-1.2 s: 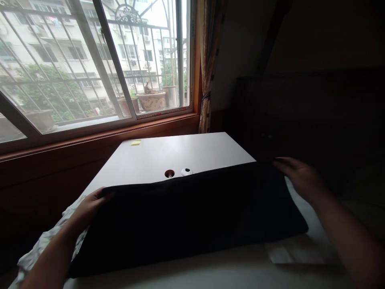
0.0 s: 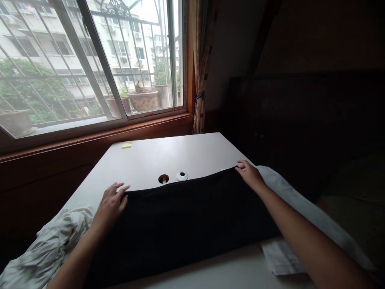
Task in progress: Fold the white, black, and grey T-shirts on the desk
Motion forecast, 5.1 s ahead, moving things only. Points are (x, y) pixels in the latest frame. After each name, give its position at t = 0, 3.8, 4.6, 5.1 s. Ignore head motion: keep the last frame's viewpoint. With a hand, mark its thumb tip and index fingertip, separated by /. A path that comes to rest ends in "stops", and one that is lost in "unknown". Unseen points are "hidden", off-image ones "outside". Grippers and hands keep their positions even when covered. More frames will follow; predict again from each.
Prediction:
black T-shirt: (186, 223) (203, 244) (195, 223) (193, 222)
left hand: (126, 196)/(129, 186) (88, 199)/(88, 190) (134, 217)/(136, 202) (131, 189)/(131, 187)
right hand: (237, 168)/(237, 162) (264, 155)/(269, 145) (249, 194)/(244, 186) (239, 166)/(244, 163)

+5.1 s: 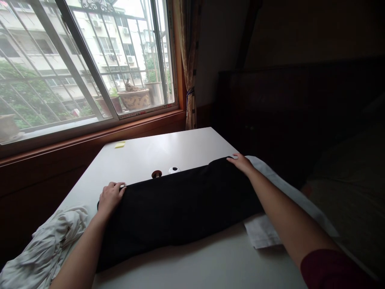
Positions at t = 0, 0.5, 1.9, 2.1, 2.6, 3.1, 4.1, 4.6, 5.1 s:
black T-shirt: (179, 209) (178, 205) (177, 207) (177, 207) (177, 207) (177, 207) (179, 206) (158, 202) (145, 199)
left hand: (125, 186)/(124, 185) (121, 187)/(120, 187) (222, 242)/(224, 216) (217, 247)/(219, 218) (152, 229)/(157, 209) (146, 217)/(149, 201) (118, 225)/(120, 209) (106, 224)/(109, 211) (82, 223)/(87, 213)
right hand: (228, 158)/(232, 155) (230, 158)/(230, 154) (233, 171)/(227, 166) (233, 171)/(227, 167) (238, 171)/(234, 166) (246, 178)/(250, 174) (251, 183)/(256, 183) unknown

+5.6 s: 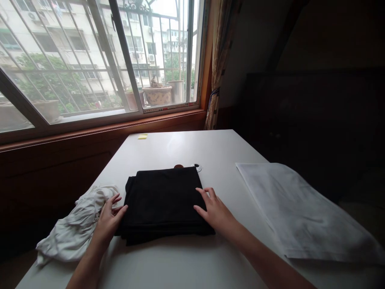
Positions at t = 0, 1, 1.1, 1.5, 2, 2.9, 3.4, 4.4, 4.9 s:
black T-shirt: (167, 202) (196, 205) (197, 205) (196, 206) (197, 205) (195, 212) (192, 208) (194, 215) (194, 215)
left hand: (128, 204)/(120, 194) (166, 231)/(170, 221) (165, 230)/(171, 219) (163, 227)/(168, 218) (152, 193)/(152, 189) (152, 194)/(151, 191) (203, 263)/(202, 247) (204, 188)/(205, 177) (178, 179)/(178, 171)
right hand: (198, 205)/(196, 189) (188, 250)/(187, 243) (186, 248)/(187, 246) (191, 260)/(192, 257) (188, 258)/(186, 255) (190, 280)/(195, 274) (236, 220)/(233, 216) (209, 204)/(207, 188) (220, 212)/(218, 193)

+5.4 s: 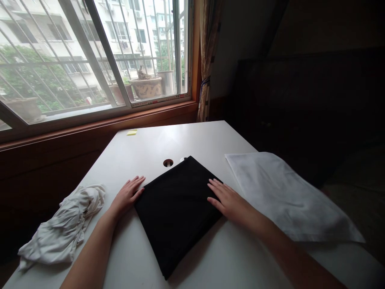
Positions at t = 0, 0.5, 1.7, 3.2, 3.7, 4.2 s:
black T-shirt: (179, 209) (179, 209) (179, 210) (192, 217) stops
left hand: (143, 189)/(146, 178) (142, 191)/(146, 181) (139, 194)/(150, 182) (153, 250)/(148, 252) (156, 208)/(156, 201) (168, 188)/(161, 178)
right hand: (207, 199)/(204, 184) (161, 243)/(156, 215) (182, 170)/(180, 162) (218, 170)/(221, 165) (214, 187)/(219, 171) (222, 221)/(221, 192)

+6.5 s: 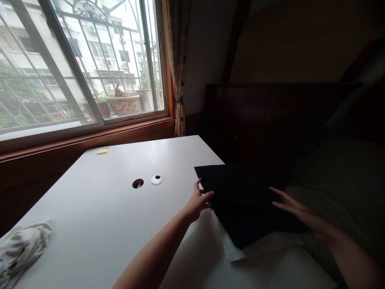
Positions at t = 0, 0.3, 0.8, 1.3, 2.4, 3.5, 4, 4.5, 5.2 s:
black T-shirt: (244, 201) (245, 202) (247, 205) (248, 209) stops
crumpled white T-shirt: (22, 253) (22, 253) (22, 253) (22, 253) (22, 253) (22, 253) (22, 253) (8, 260) (123, 224)
left hand: (214, 192)/(202, 179) (226, 210)/(214, 185) (231, 235)/(226, 216) (224, 256)/(235, 247) (222, 279)/(232, 251) (170, 248)/(184, 229) unknown

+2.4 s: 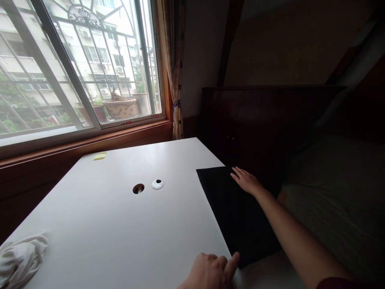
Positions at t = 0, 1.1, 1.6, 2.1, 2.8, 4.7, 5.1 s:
crumpled white T-shirt: (21, 260) (21, 260) (21, 260) (5, 281) (129, 233) (135, 268) (115, 288)
left hand: (230, 284)/(238, 254) (176, 255)/(190, 235) unknown
right hand: (232, 174)/(232, 168) (216, 220)/(209, 202) (196, 274)/(184, 248) (176, 273)/(164, 256) (166, 234)/(160, 220) (171, 218)/(167, 218) (180, 210)/(177, 213)

